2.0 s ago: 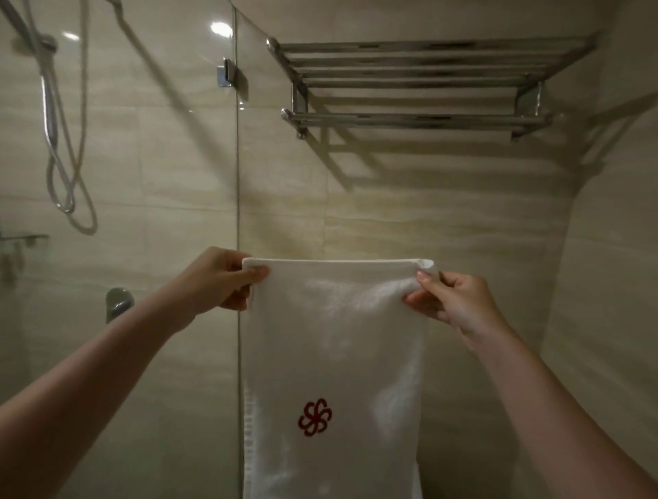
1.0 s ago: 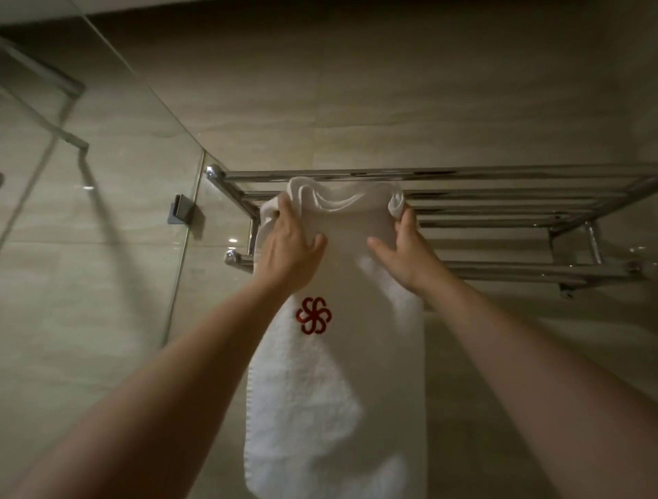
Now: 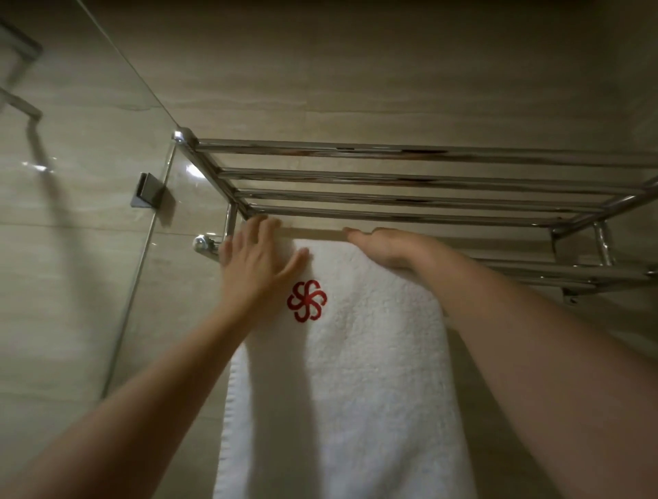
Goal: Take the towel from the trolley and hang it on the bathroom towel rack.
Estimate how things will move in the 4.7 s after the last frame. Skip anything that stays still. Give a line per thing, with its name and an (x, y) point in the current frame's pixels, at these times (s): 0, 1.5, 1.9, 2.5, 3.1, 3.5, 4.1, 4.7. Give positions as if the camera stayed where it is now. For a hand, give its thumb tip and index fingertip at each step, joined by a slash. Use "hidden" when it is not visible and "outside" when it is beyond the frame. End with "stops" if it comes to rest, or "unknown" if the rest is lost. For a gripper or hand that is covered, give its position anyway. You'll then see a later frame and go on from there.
white hand towel with red flower logo: (341, 345) (302, 337) (318, 343) (307, 331) (307, 331) (307, 331) hidden hidden
left hand: (307, 243)/(281, 222) (248, 229)/(252, 226) (295, 255)/(289, 233) (469, 386)/(455, 361) unknown
right hand: (343, 224)/(362, 234) (406, 234)/(392, 238) (409, 247)/(404, 233) (503, 364)/(491, 361) unknown

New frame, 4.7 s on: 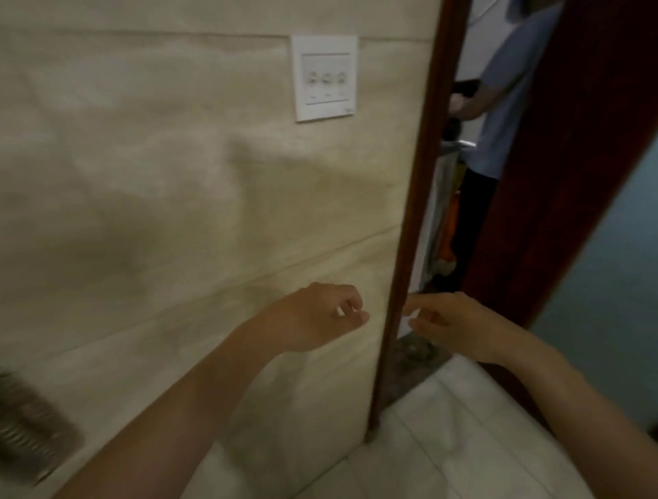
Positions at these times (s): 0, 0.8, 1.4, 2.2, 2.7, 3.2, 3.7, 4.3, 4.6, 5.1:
left hand: (370, 312)/(364, 317) (502, 253)/(499, 261) (498, 214)/(493, 221) (400, 155)/(396, 159) (347, 143)/(344, 140) (289, 143)/(279, 144) (287, 145)/(275, 149) (288, 146)/(276, 149) (287, 147)/(277, 150) (246, 148)/(236, 151)
right hand: (407, 320)/(398, 318) (529, 269)/(521, 269) (514, 222)/(506, 224) (413, 155)/(408, 157) (357, 141)/(354, 144) (314, 140)/(306, 139) (276, 146)/(265, 146) (278, 144)/(274, 147) (285, 139)/(283, 142) (280, 142)/(278, 150)

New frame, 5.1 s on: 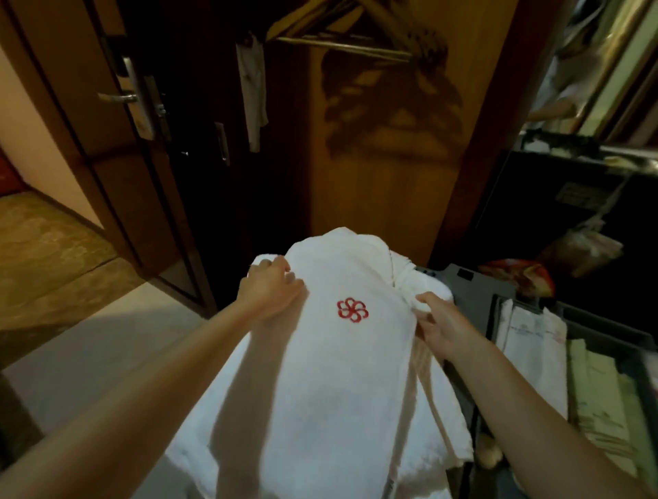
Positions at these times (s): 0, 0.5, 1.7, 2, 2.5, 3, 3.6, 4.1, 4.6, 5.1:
white hand towel with red flower logo: (329, 355) (329, 328) (355, 258) (305, 321) hidden hidden hidden hidden hidden hidden
left hand: (296, 274)/(285, 265) (315, 245)/(301, 251) (246, 107)/(271, 113) outside unknown
right hand: (412, 302)/(410, 306) (413, 272)/(414, 284) (428, 151)/(428, 142) (389, 60)/(395, 71) unknown

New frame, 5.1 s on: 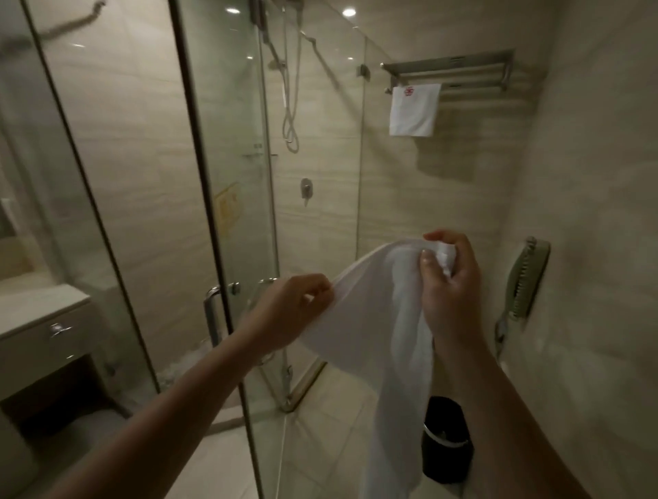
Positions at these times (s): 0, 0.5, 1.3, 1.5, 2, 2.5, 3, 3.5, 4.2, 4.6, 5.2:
white hand towel with red flower logo: (389, 340) (424, 317) (377, 336) (358, 333) (367, 291) (397, 246) (404, 224) (391, 214) (400, 200) (404, 196) (413, 193)
left hand: (336, 290)/(332, 304) (368, 283)/(368, 294) (346, 262)/(336, 269) (363, 233)/(354, 240) (345, 210)/(342, 217) (363, 183)/(369, 189) (379, 178)/(385, 179) (392, 175)/(397, 174) (392, 181)/(383, 187) (396, 167)/(394, 176) (395, 182)/(391, 183)
right hand: (426, 251)/(424, 239) (442, 221)/(439, 224) (420, 246)/(420, 247) (415, 266)/(429, 277) (421, 231)/(427, 241) (440, 193)/(430, 192) (455, 181)/(447, 187) (396, 178)/(401, 174) (399, 161)/(402, 165) (414, 160)/(414, 163) (428, 149)/(431, 153)

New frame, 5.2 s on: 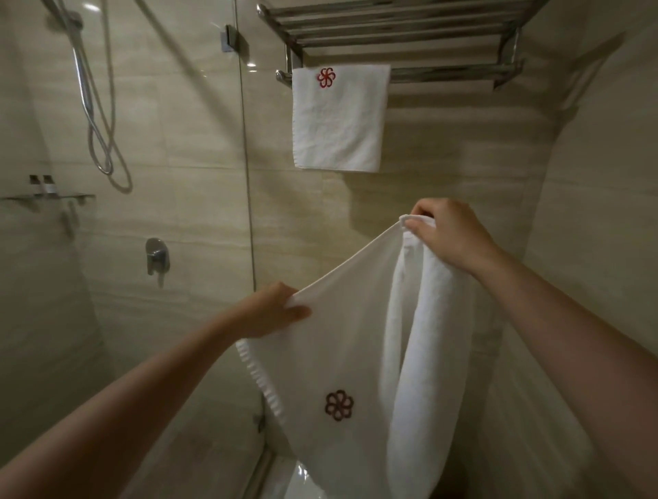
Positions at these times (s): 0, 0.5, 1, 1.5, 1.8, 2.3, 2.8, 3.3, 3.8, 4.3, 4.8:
white hand towel with red flower logo: (370, 360) (376, 365) (358, 408) (372, 441) (378, 441) (384, 457) (383, 424) (320, 407) (280, 414) (264, 371) (263, 351)
left hand: (310, 309)/(299, 317) (333, 255)/(339, 247) (364, 276)/(362, 257) (324, 267)/(344, 258) (301, 273)/(307, 265) (360, 338)/(384, 342) (348, 266)/(368, 283) (281, 251)/(306, 266) (192, 257)/(218, 264) (190, 263)/(213, 270) (259, 234)/(274, 257)
right hand: (402, 217)/(413, 227) (395, 247)/(402, 260) (356, 267)/(354, 278) (334, 299)/(327, 298) (355, 303)/(343, 317) (379, 304)/(358, 317) (420, 290)/(407, 311) (367, 337)/(338, 349) (323, 299)/(315, 300) (340, 219)/(335, 239) (300, 331)/(289, 338)

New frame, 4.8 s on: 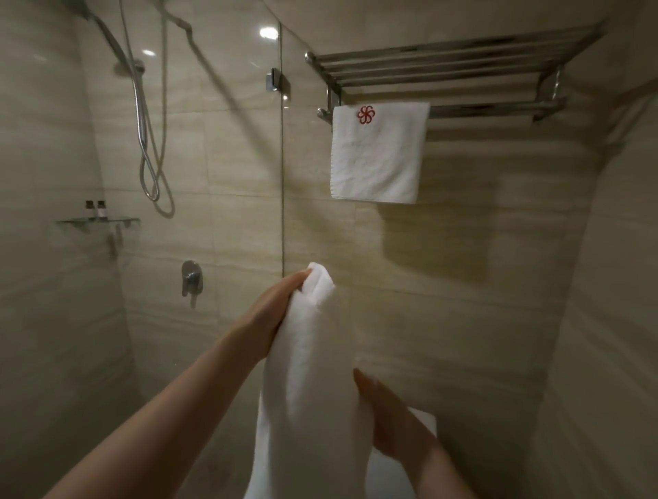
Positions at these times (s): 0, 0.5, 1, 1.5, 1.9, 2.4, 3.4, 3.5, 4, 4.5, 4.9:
white hand towel with red flower logo: (314, 391) (316, 393) (282, 379) (262, 396) (287, 352) (333, 345) (393, 330) (392, 328) (401, 330) (397, 317) (417, 311)
left hand: (313, 273)/(330, 297) (283, 252)/(297, 271) (234, 258)/(258, 269) (207, 273)/(229, 283) (203, 303)/(213, 316) (346, 260)/(357, 269) (378, 266)/(386, 276) (383, 265)/(389, 273) (392, 268)/(403, 269) (392, 243)/(395, 247) (394, 307)/(387, 313)
right hand: (347, 370)/(333, 377) (374, 314)/(347, 317) (345, 297)/(326, 292) (327, 284)/(323, 298) (300, 233)/(307, 250) (349, 241)/(351, 256) (387, 261)/(389, 254) (386, 256)/(392, 251) (400, 250)/(400, 255) (409, 237)/(414, 243) (436, 225)/(438, 229)

